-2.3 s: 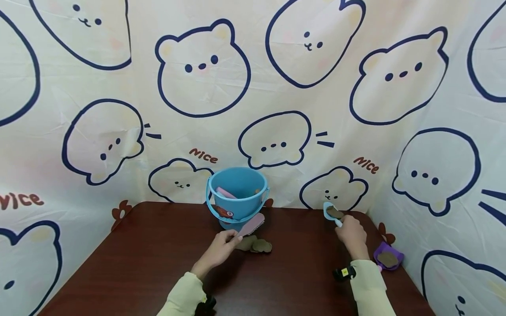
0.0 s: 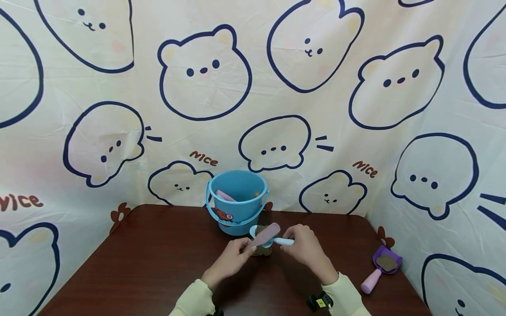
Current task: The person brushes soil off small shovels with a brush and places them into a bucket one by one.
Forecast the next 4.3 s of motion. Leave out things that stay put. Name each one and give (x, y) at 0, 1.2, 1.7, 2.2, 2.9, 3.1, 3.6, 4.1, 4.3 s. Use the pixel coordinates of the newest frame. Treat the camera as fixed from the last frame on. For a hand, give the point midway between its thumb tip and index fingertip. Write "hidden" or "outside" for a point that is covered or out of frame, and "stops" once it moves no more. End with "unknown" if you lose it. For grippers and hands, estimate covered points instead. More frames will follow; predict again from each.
pink brush: (264, 236) (255, 232) (247, 225) (260, 233) (267, 237) (265, 237) (258, 234) (252, 231) (250, 230)
left hand: (250, 249) (239, 244) (233, 240) (247, 245) (253, 250) (251, 250) (244, 248) (237, 246) (236, 245)
right hand: (276, 245) (285, 242) (287, 244) (281, 245) (278, 245) (279, 245) (281, 245) stops

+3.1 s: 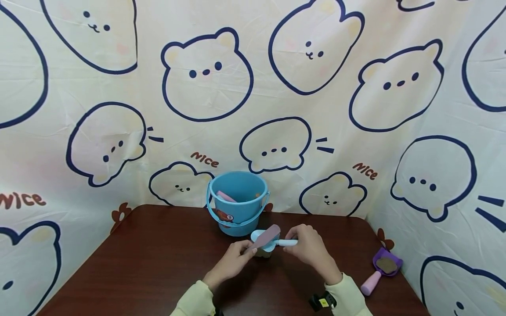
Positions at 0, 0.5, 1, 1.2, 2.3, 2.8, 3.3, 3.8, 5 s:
pink brush: (265, 238) (258, 235) (252, 231) (250, 230) (266, 236) (260, 235) (252, 232) (247, 228) (253, 226)
light blue shovel: (274, 241) (276, 241) (277, 239) (277, 239) (275, 239) (276, 239) (277, 238) (280, 236) (280, 230)
left hand: (251, 250) (244, 249) (237, 247) (236, 246) (253, 247) (245, 249) (237, 247) (233, 243) (237, 243)

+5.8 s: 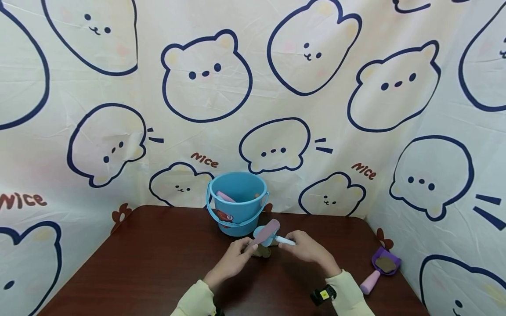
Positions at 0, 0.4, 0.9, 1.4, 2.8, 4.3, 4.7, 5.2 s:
pink brush: (265, 233) (265, 234) (258, 231) (250, 230) (263, 231) (251, 229) (248, 227) (249, 225)
left hand: (252, 247) (252, 248) (246, 248) (239, 245) (250, 247) (239, 245) (236, 243) (236, 241)

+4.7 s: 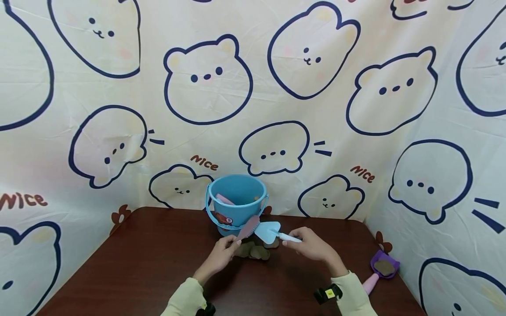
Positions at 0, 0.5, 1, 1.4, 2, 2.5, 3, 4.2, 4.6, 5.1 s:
pink brush: (247, 229) (248, 227) (256, 229) (264, 233) (261, 232) (255, 230) (250, 228) stops
light blue shovel: (275, 233) (276, 233) (275, 236) (274, 237) (274, 237) (276, 236) (276, 234) (279, 217) (274, 197) (260, 182)
left hand: (235, 245) (236, 243) (243, 245) (251, 249) (248, 248) (242, 247) (238, 245) (234, 243) stops
right hand: (280, 246) (281, 245) (279, 247) (277, 248) (278, 247) (279, 247) (281, 245) (283, 231) (277, 210) (262, 190)

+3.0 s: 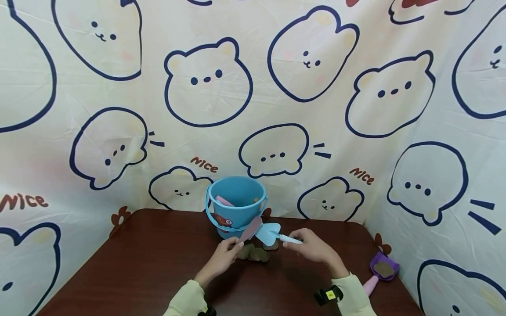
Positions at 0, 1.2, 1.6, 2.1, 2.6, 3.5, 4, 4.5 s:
light blue shovel: (276, 235) (279, 218) (274, 198) (260, 184) (248, 192) (247, 199) (244, 201) (244, 202)
right hand: (280, 247) (283, 232) (277, 211) (261, 191) (250, 193) (244, 197) (242, 197) (244, 201)

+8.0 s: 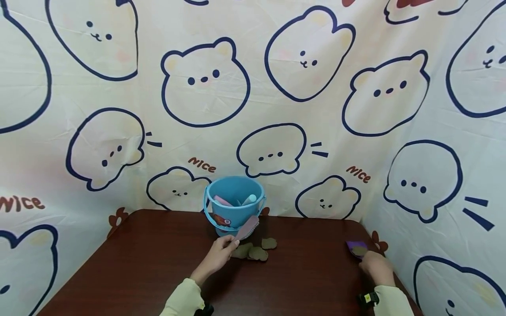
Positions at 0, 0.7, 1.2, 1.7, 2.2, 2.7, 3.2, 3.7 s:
pink brush: (246, 229) (245, 228) (247, 230) (253, 232) (263, 240) (264, 242) (258, 238) (249, 233)
purple shovel with pink handle: hidden (332, 238) (306, 240) (285, 244) (280, 247) (279, 246) stops
left hand: (232, 245) (232, 246) (234, 246) (238, 250) (249, 253) (250, 256) (244, 253) (235, 250)

